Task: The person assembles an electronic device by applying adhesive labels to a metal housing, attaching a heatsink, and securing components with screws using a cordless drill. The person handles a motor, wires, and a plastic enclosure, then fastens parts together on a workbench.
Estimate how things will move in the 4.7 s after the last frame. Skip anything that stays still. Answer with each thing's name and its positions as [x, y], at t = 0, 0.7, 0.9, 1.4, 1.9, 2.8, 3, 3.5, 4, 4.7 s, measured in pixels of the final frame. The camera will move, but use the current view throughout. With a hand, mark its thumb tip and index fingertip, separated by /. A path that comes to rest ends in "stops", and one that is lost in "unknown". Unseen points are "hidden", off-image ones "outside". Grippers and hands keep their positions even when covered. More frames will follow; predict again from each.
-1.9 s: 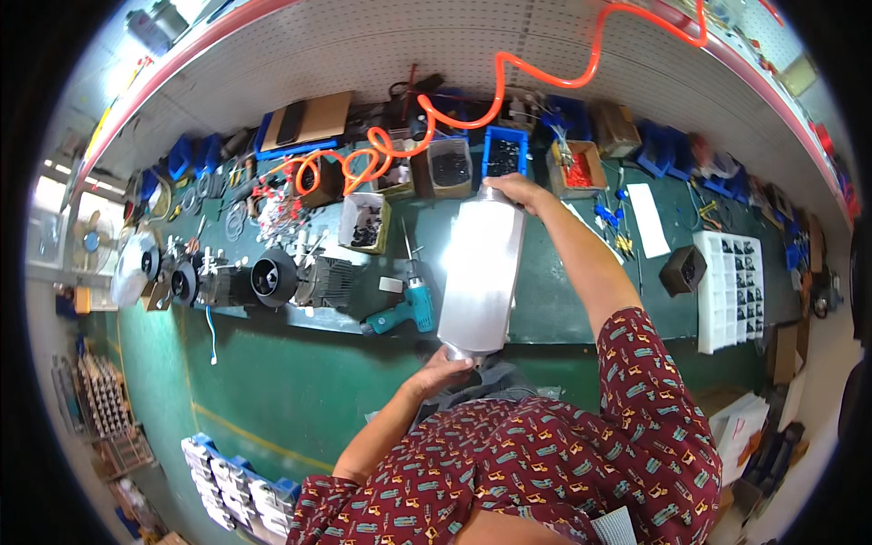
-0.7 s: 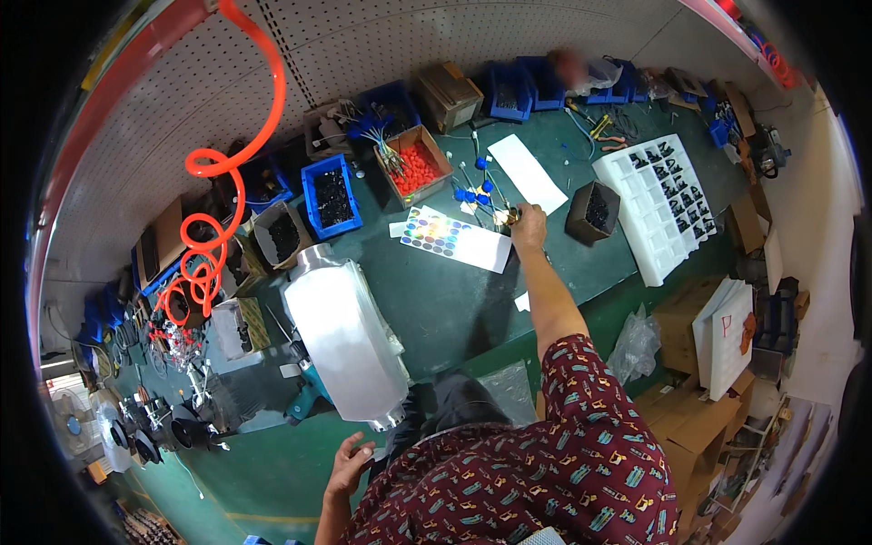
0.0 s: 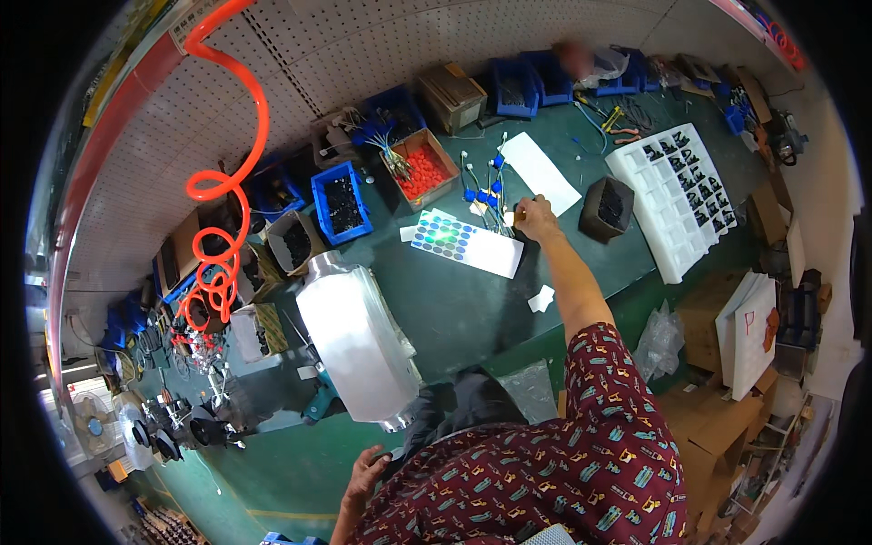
gold rectangular label: [514, 217] [514, 219] [510, 217] [521, 218] [347, 391] [288, 465] stops
left hand: [387, 459]/[383, 447] [348, 458]/[347, 452] [342, 458]/[341, 452] [348, 462]/[348, 459] [365, 351]/[354, 325] [330, 398]/[332, 395] stops
right hand: [518, 224]/[520, 211] [527, 225]/[529, 219] [523, 221]/[506, 208] [519, 221]/[518, 208] [380, 328]/[373, 325] [341, 390]/[341, 391] [335, 392]/[334, 391] stops

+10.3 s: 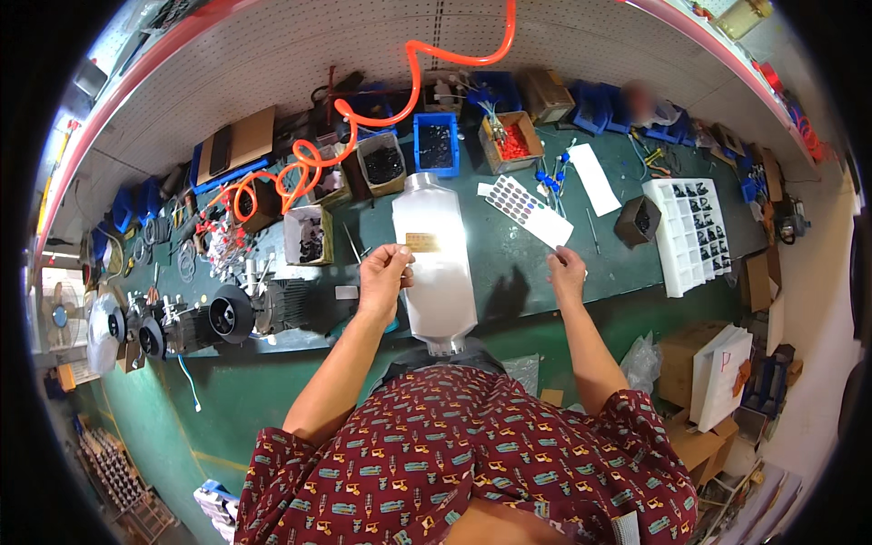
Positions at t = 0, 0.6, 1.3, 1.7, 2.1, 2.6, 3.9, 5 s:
silver housing cover shell: [436, 267] [436, 267] [436, 267] [436, 267] [436, 267] [436, 267] [438, 252] [417, 249]
silver housing shell with oval hole: hidden hidden hidden hidden hidden hidden [475, 255] [457, 246]
gold rectangular label: [421, 243] [432, 220] [434, 208] [434, 208] [435, 208] [432, 208] hidden hidden
white label backing paper: [556, 256] [562, 293] stops
left hand: [409, 247]/[411, 252] [414, 225]/[413, 232] [418, 215]/[410, 222] [418, 215]/[410, 223] [419, 215]/[410, 224] [420, 213]/[410, 224] [422, 345]/[452, 330] [402, 371]/[405, 369]
right hand: [551, 257]/[558, 251] [450, 221]/[457, 220] [451, 210]/[459, 211] [451, 210]/[459, 211] [451, 210]/[460, 211] [448, 211]/[458, 210] [413, 162]/[419, 168] [545, 245]/[552, 234]

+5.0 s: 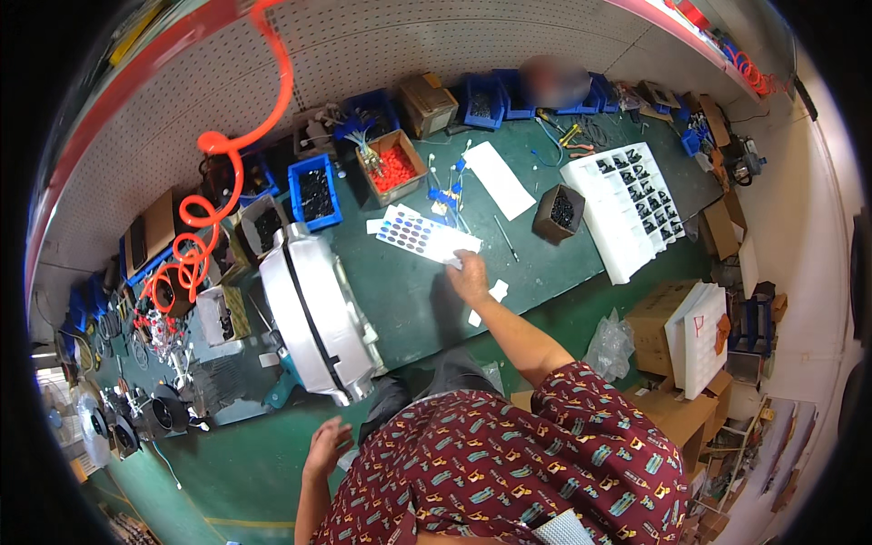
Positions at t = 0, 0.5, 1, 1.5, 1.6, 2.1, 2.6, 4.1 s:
sheet of gold round stickers: [499, 180] [487, 175] [448, 224] [422, 262] [422, 256] [433, 299] [437, 335] [379, 422]
gold round sticker: hidden hidden hidden hidden hidden hidden [433, 291] [346, 331]
left hand: [336, 427]/[342, 422] [375, 451]/[378, 454] [422, 248]/[424, 247] [427, 272]/[417, 258] [425, 272]/[415, 258] [422, 290]/[416, 275] [428, 325]/[419, 300] [366, 401]/[347, 363]
right hand: [448, 266]/[454, 252] [506, 204]/[521, 184] [469, 265]/[466, 254] [447, 238]/[447, 222] [441, 241]/[440, 223] [432, 282]/[426, 264] [438, 290]/[434, 294] [343, 331]/[351, 310]

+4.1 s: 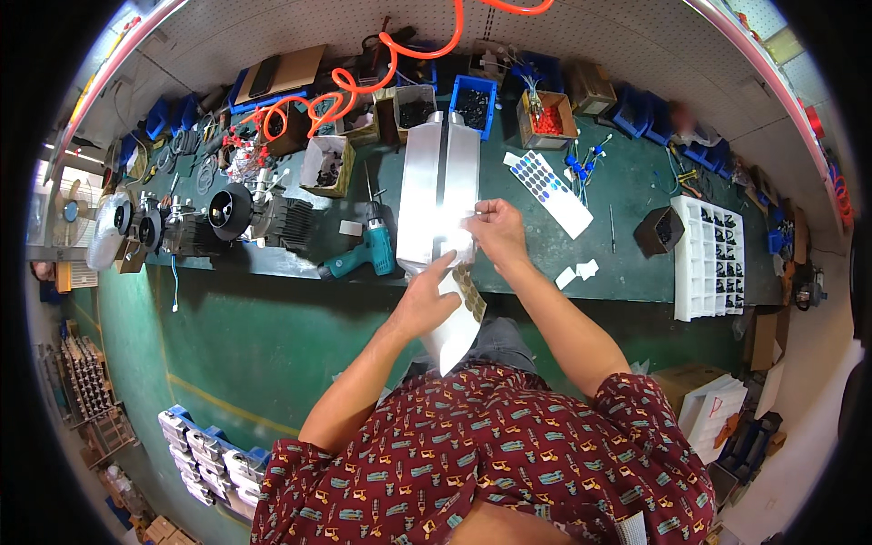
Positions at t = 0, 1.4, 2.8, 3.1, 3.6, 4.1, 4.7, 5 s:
sheet of gold round stickers: [455, 320] [449, 321] [517, 242] [521, 234] [532, 236] stops
sheet of silver holographic stickers: [550, 193] [550, 193] [538, 194] [544, 199] [549, 190] [535, 179] [537, 182] [548, 193]
silver round sticker: hidden hidden hidden hidden hidden [559, 199] [582, 201] [590, 201]
left hand: [450, 295]/[448, 253] [449, 294]/[454, 264] [511, 241]/[498, 215] [524, 245]/[498, 224] [559, 205]/[558, 199] [551, 206]/[547, 200] [554, 206]/[550, 202] [546, 204]/[538, 202]
right hand: [462, 222]/[475, 210] [454, 211]/[469, 203] [556, 215]/[568, 196] [560, 216]/[565, 206] [577, 215]/[572, 207] [565, 207]/[561, 199] [586, 202]/[578, 206] [598, 201]/[590, 204]

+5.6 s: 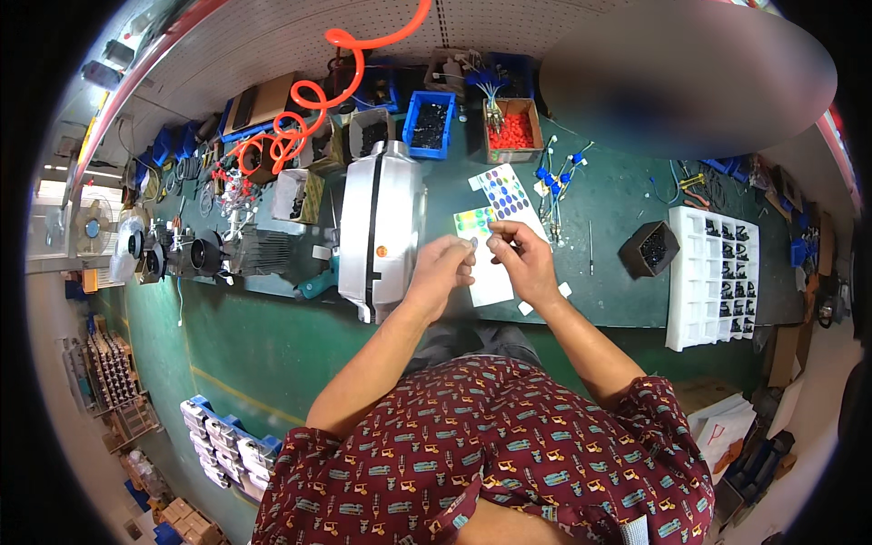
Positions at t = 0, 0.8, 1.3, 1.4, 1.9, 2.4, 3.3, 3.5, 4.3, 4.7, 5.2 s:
silver housing cover shell: [356, 232] [356, 232] [356, 232] [356, 232] [356, 232] [356, 232] [359, 230] [348, 239] [316, 251] [461, 230] [559, 211]
silver housing shell with oval hole: [396, 229] [396, 229] [396, 229] [396, 229] [396, 229] [396, 229] [414, 228] [420, 233] [387, 248] stops
gold round sticker: [381, 251] [381, 251] [381, 251] [381, 251] [381, 251] [381, 251] [406, 249] [433, 246] hidden hidden hidden
silver round sticker: [490, 234] [407, 237] [404, 224] [404, 224] [401, 223] hidden hidden hidden hidden hidden hidden
left hand: [467, 244]/[470, 253] [383, 281]/[386, 262] [394, 314]/[396, 285] [394, 315]/[397, 285] [394, 312]/[397, 285] [384, 309]/[379, 301] [376, 306]/[384, 303] [358, 321]/[365, 316] [331, 368]/[339, 344] [424, 340]/[433, 319] [527, 276]/[502, 252]
right hand: [493, 242]/[490, 230] [406, 236]/[419, 220] [403, 223]/[416, 209] [402, 222]/[416, 208] [401, 221]/[412, 207] [409, 215]/[427, 211] [393, 312]/[396, 308] [415, 317]/[409, 312] [393, 326]/[389, 331] [466, 284]/[459, 289] [575, 262]/[570, 252]

